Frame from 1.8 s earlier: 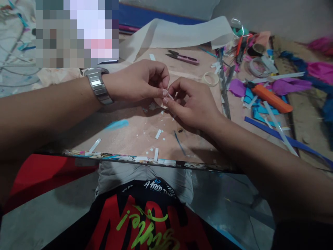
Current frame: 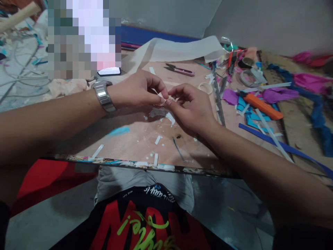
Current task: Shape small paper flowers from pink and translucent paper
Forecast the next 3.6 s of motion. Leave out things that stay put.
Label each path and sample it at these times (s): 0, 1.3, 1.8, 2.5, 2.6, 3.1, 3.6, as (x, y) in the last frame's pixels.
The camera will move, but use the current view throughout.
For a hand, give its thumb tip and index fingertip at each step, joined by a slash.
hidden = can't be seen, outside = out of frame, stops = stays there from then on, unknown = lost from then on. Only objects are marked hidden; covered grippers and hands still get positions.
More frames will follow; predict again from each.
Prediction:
small pink paper flower: (162, 100) (161, 96) (161, 94) (161, 94) (162, 93) (169, 90) (128, 80)
left hand: (167, 106)/(166, 100) (170, 108)/(163, 97) (172, 104)/(165, 98) (169, 100)/(166, 96) (171, 99)/(171, 91) (177, 96)/(174, 82) (167, 147)/(153, 139)
right hand: (162, 99)/(167, 97) (164, 100)/(163, 102) (162, 98)/(165, 101) (164, 99)/(168, 101) (164, 98)/(168, 97) (170, 92)/(170, 92) (130, 81)/(132, 81)

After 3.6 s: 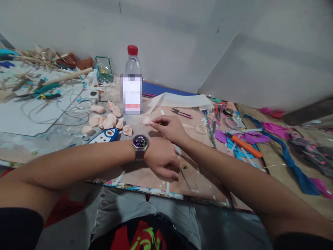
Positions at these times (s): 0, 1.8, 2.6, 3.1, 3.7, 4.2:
small pink paper flower: (147, 121) (131, 116) stops
pink-handled thread snips: (182, 113) (182, 113) (182, 113) (180, 115) (190, 129) (194, 125)
left hand: (178, 178)/(166, 169) (175, 180)/(162, 168) (176, 136)/(175, 133) (164, 128)/(157, 117) (164, 126)/(155, 117) (167, 126)/(163, 112)

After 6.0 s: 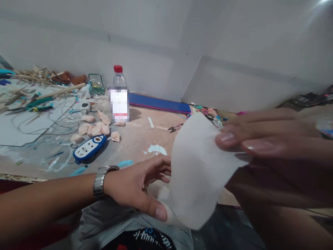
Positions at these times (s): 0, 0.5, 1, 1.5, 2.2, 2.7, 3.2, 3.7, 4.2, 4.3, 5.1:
long translucent paper strip: (195, 174) (189, 146) (133, 128) (119, 139) (118, 139) (118, 138) (118, 138) (118, 140) (117, 140) (118, 144) (118, 144)
left hand: (163, 235)/(184, 175) (156, 188)/(155, 183) (84, 130)/(81, 130) (84, 140)/(95, 136) (163, 166)/(165, 148) (164, 169)/(165, 153) (163, 165)/(159, 153) (162, 162)/(153, 154) (162, 166)/(160, 155) (161, 167)/(159, 156) (118, 91)/(108, 85)

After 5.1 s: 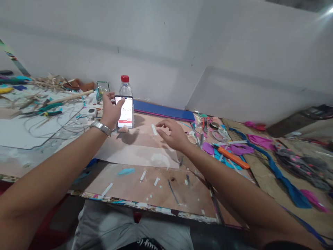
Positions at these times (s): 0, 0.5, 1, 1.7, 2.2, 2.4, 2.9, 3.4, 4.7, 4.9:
long translucent paper strip: (127, 154) (127, 154) (127, 154) (127, 154) (127, 154) (127, 154) (127, 154) (113, 148) (112, 151) (112, 151)
left hand: (123, 98)/(115, 93) (124, 99)/(120, 96) (118, 91)/(118, 99) (118, 94)/(121, 98) (117, 90)/(120, 98) (118, 90)/(119, 98) (145, 114)/(143, 111) (162, 170)/(165, 153) (167, 180)/(160, 165) (168, 178)/(163, 163)
right hand: (158, 129)/(156, 127) (138, 101)/(138, 98) (118, 74)/(126, 78) (120, 73)/(125, 80) unknown

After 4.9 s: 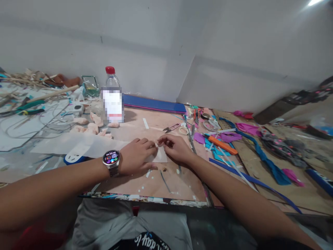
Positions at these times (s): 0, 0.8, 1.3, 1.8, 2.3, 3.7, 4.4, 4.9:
left hand: (160, 168)/(155, 155) (158, 166)/(156, 153) (157, 167)/(157, 153) (157, 167)/(157, 151) (156, 166)/(159, 151) (157, 166)/(155, 153) (154, 164)/(156, 148) (156, 164)/(157, 147)
right hand: (166, 148)/(158, 143) (164, 144)/(160, 141) (160, 145)/(159, 142) (162, 143)/(159, 141) (159, 146)/(158, 143) (161, 147)/(158, 145) (161, 148)/(158, 145) (160, 150)/(157, 151)

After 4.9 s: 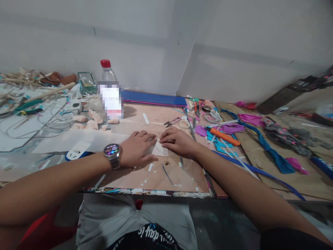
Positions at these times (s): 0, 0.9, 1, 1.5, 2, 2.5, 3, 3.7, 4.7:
left hand: (158, 158)/(158, 142) (159, 159)/(159, 150) (159, 159)/(160, 150) (160, 160)/(158, 151) (158, 160)/(159, 151) (158, 157)/(157, 150) (158, 158)/(160, 147) (159, 161)/(159, 150) (159, 160)/(158, 150)
right hand: (162, 144)/(158, 145) (162, 144)/(159, 146) (162, 144)/(159, 146) (162, 142)/(159, 145) (162, 141)/(159, 145) (162, 142)/(159, 145) (162, 142)/(159, 145) (164, 141)/(158, 143) (162, 140)/(166, 147)

